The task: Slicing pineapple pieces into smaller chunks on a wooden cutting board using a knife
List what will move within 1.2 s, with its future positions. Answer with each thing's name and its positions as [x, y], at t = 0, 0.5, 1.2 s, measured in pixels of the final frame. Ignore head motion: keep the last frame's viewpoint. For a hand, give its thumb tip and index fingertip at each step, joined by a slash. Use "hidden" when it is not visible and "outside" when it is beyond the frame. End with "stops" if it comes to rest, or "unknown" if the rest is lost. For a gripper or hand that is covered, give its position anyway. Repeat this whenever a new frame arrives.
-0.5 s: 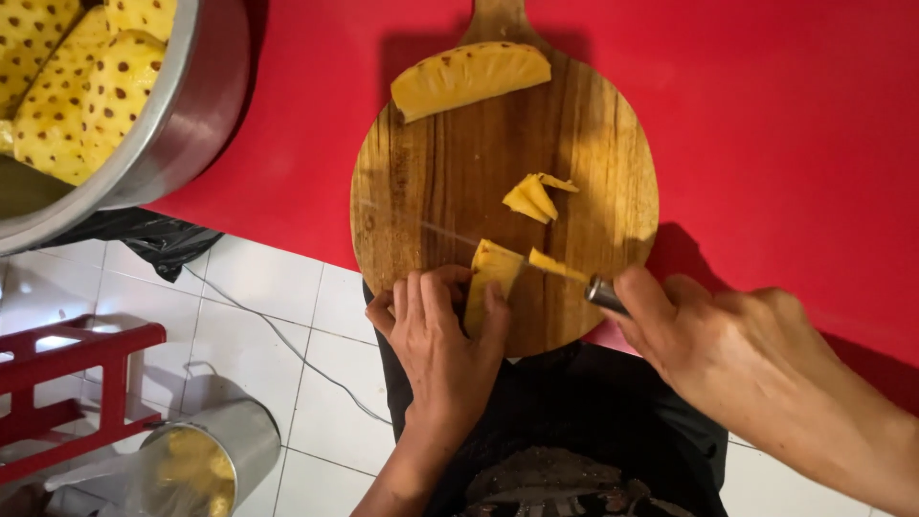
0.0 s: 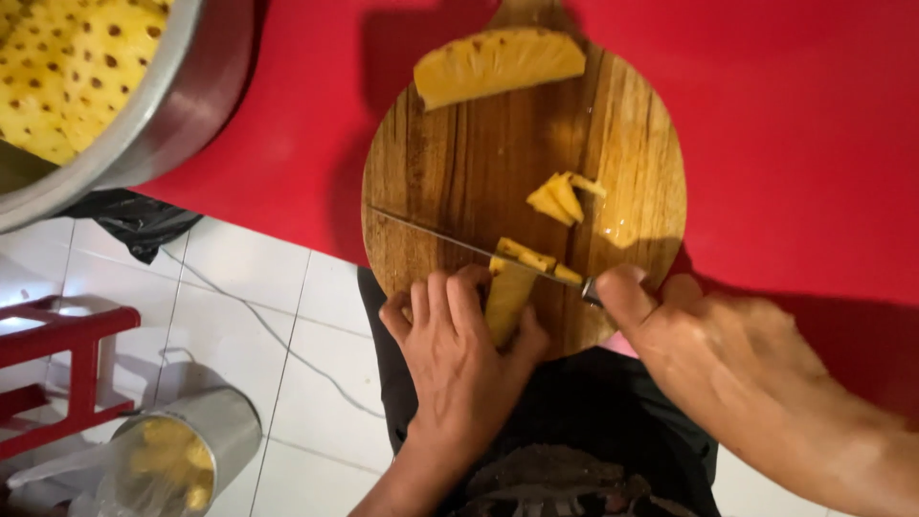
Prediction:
kitchen knife: [517, 263] [559, 225] [547, 258]
short pineapple wedge: [507, 299] [512, 285] [518, 274]
thin pineapple slices: [538, 261] [575, 225] [569, 256]
left hand: [526, 308]/[487, 281] [510, 312]/[493, 273] [515, 254]/[510, 268]
right hand: [606, 331]/[637, 271] [648, 300]/[685, 283] [704, 308]/[683, 294]

